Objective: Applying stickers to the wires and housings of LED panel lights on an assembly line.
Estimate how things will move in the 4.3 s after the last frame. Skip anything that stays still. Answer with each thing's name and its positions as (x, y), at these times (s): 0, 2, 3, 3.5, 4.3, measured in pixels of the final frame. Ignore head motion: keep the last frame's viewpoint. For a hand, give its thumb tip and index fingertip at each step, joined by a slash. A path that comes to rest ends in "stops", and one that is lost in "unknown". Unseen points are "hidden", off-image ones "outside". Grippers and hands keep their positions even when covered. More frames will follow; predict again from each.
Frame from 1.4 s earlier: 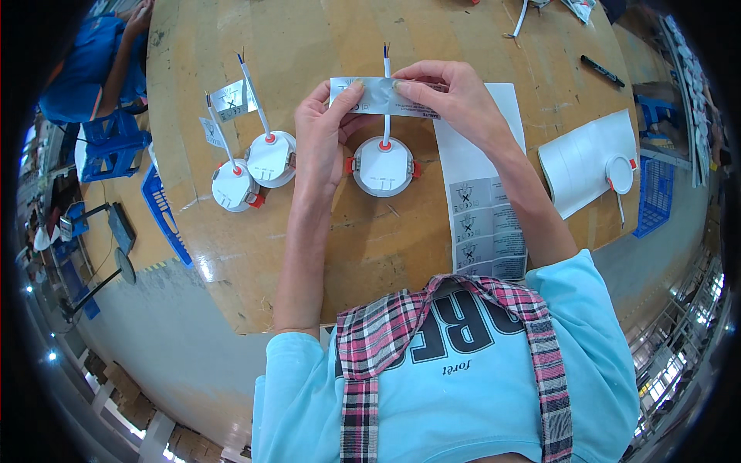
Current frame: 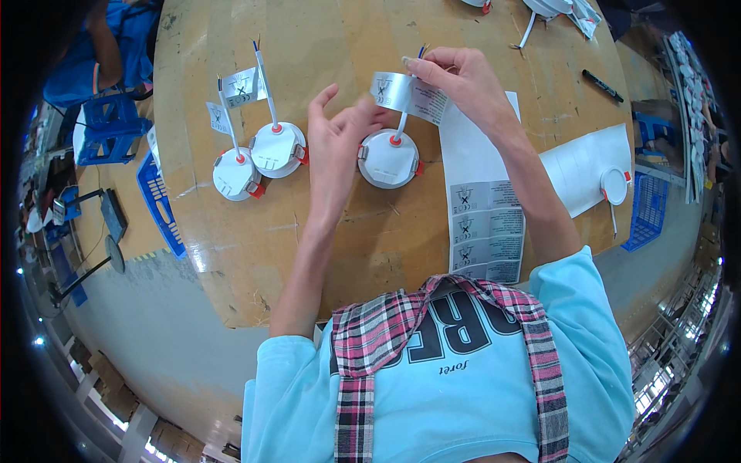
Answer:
round white LED panel light with wire: (388, 160) (401, 164) (398, 180) (382, 154) (392, 146)
silver printed sticker: (410, 96) (408, 96) (389, 87) (367, 86) (384, 88)
left hand: (366, 98)/(356, 93) (411, 148)/(400, 141) (396, 148)/(404, 144) (389, 134)/(382, 128) (374, 89)/(372, 83)
right hand: (408, 67)/(413, 78) (403, 84)/(424, 99) (419, 89)/(409, 86) (437, 64)/(435, 57) (413, 80)/(411, 74)

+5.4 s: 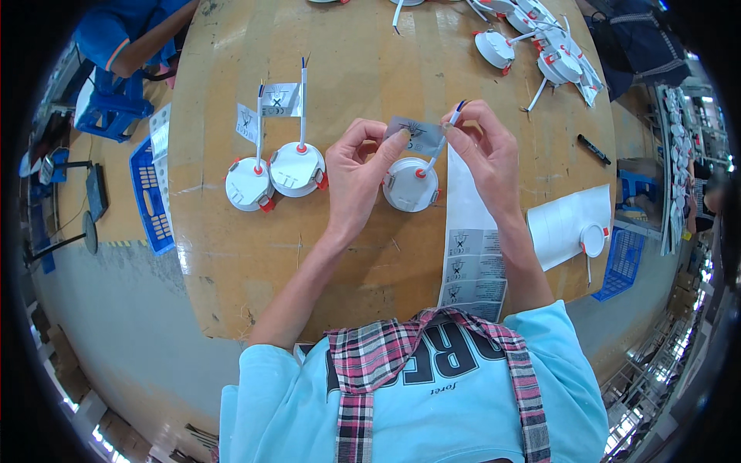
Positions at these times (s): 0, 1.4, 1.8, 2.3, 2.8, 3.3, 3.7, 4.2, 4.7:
round white LED panel light with wire: (410, 185) (396, 193) (397, 196) (416, 197) (387, 198) stops
silver printed sticker: (415, 135) (426, 135) (425, 144) (430, 148) (440, 168) (423, 152) (419, 143) stops
left hand: (403, 136)/(398, 141) (409, 175)/(384, 146) (440, 102)/(428, 101) (432, 106)/(424, 103) (382, 55)/(405, 66) (413, 138)/(406, 140) (411, 127)/(404, 130) (407, 124)/(401, 127) (418, 144)/(403, 130)
right hand: (449, 130)/(452, 123) (437, 134)/(437, 131) (432, 134)/(429, 124) (438, 145)/(448, 143) (458, 164)/(458, 157) (440, 151)/(439, 130) (437, 144)/(433, 126) (435, 140)/(432, 123) (432, 141)/(434, 118)

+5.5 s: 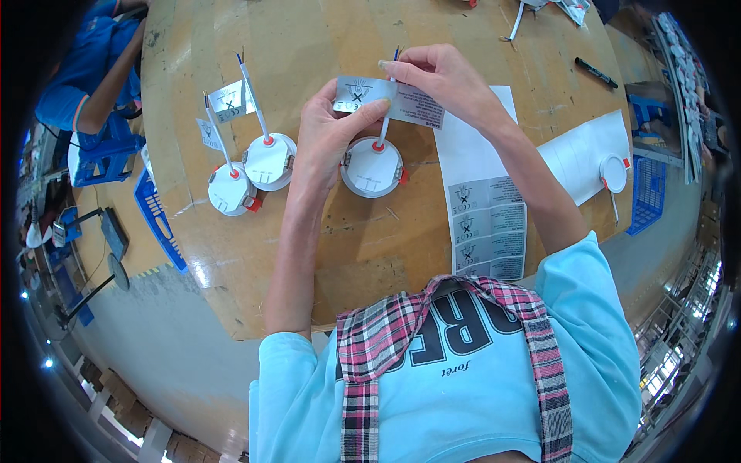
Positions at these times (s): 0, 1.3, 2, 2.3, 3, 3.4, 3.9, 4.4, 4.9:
round white LED panel light with wire: (372, 167) (382, 168) (383, 170) (380, 170) (385, 163) stops
left hand: (386, 101)/(374, 89) (394, 149)/(350, 110) (330, 115)/(332, 96) (390, 94)/(397, 78) (386, 91)/(399, 87) (374, 88)/(394, 87) (369, 90)/(390, 84) stops
right hand: (387, 72)/(397, 86) (393, 80)/(406, 77) (408, 107)/(415, 105) (414, 113)/(420, 103) (422, 100)/(427, 91) (419, 100)/(427, 93) (419, 96)/(425, 90) (417, 94)/(423, 83) (416, 92)/(419, 75)

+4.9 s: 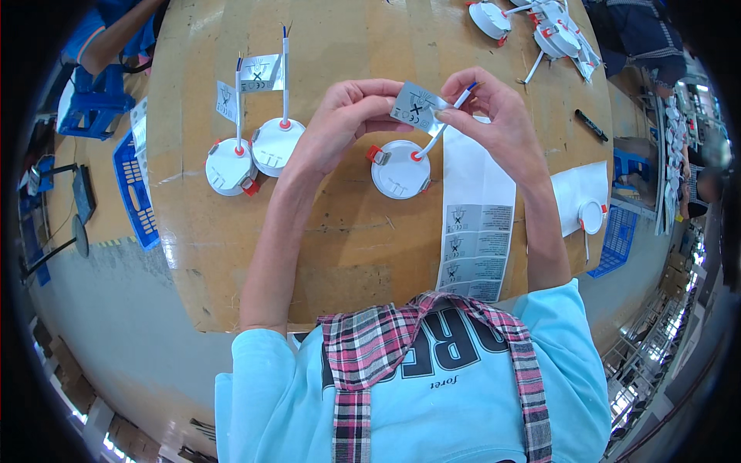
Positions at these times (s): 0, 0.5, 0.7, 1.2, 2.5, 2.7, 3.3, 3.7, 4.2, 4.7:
round white LED panel light with wire: (401, 169) (401, 167) (401, 165) (400, 166) (392, 166) (392, 163) (320, 114) (295, 98) stops
silver printed sticker: (419, 109) (412, 104) (410, 103) (406, 106) (401, 99) (401, 96) (311, 50) (289, 34) stops
round white LED panel light with wire: (489, 20) (489, 20) (489, 20) (489, 20) (489, 20) (489, 20) (489, 20) (466, 45) (396, 165) (364, 156)
left hand: (395, 96)/(414, 94) (404, 98)/(407, 92) (401, 97)/(402, 91) (393, 97)/(397, 92) (411, 181)/(388, 139) (411, 179)/(390, 135) (343, 124)/(293, 83) (377, 160)/(375, 119) (410, 184)/(394, 120) (377, 187)/(365, 129)
right hand: (441, 112)/(447, 98) (437, 104)/(439, 94) (434, 102)/(431, 112) (428, 97)/(423, 114) (429, 81)/(421, 113) (417, 95)/(417, 117) (506, 14)/(499, 27) (489, 27)/(480, 33) (409, 120)/(407, 129) (460, 97)/(447, 92)

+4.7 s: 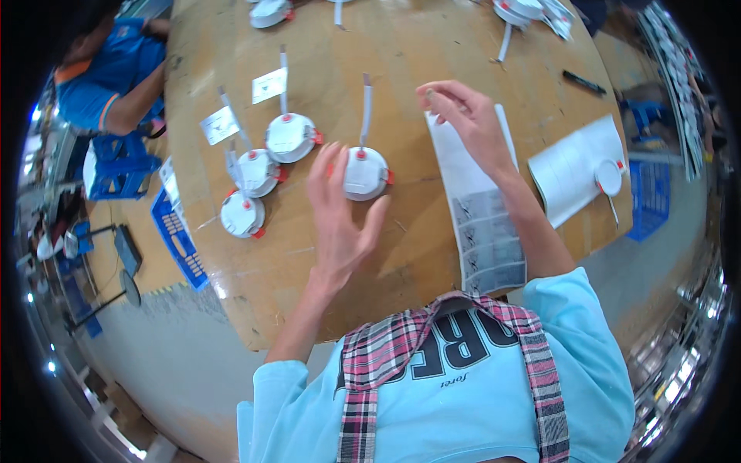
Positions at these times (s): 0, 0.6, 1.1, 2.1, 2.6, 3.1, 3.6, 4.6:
silver printed sticker: (479, 207) (479, 207) (466, 188) (467, 201) (469, 203) (572, 184) (498, 207) (407, 161)
white backing sheet with silver stickers: (478, 197) (469, 197) (462, 187) (464, 185) (468, 184) (472, 187) (485, 209) (485, 209)
left hand: (378, 197)/(351, 150) (441, 190)/(410, 146) (428, 186)/(418, 141) (437, 178)/(431, 148) (435, 175)/(431, 146) (430, 178)/(436, 152) (457, 202)/(421, 160) (396, 194)/(326, 148)
right hand: (433, 95)/(422, 94) (470, 134)/(465, 133) (452, 182)/(453, 170) (462, 189)/(469, 180) (463, 190)/(464, 183) (605, 176)/(598, 177) (482, 150)/(476, 129) (428, 136)/(428, 132)

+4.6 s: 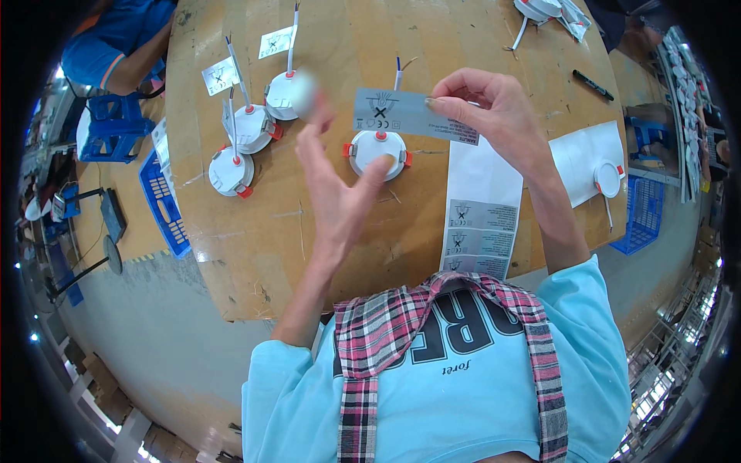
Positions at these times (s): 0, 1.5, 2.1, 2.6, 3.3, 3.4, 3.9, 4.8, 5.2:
silver printed sticker: (417, 116) (394, 98) (394, 94) (397, 96) (397, 97) (399, 99) (394, 97) (403, 94) (401, 91)
left hand: (396, 160)/(328, 108) (372, 82)/(372, 86) (373, 82)/(375, 82) (374, 86)/(378, 82) (377, 87)/(381, 85) (380, 89)/(384, 86) (380, 89)/(384, 86) (366, 77)/(364, 71) (394, 128)/(390, 120)
right hand: (436, 103)/(435, 102) (414, 93)/(411, 81) (414, 92)/(411, 82) (414, 93)/(413, 84) (416, 95)/(416, 88) (418, 97)/(418, 90) (418, 94)/(413, 87) (405, 86)/(415, 90) (412, 79)/(417, 87)

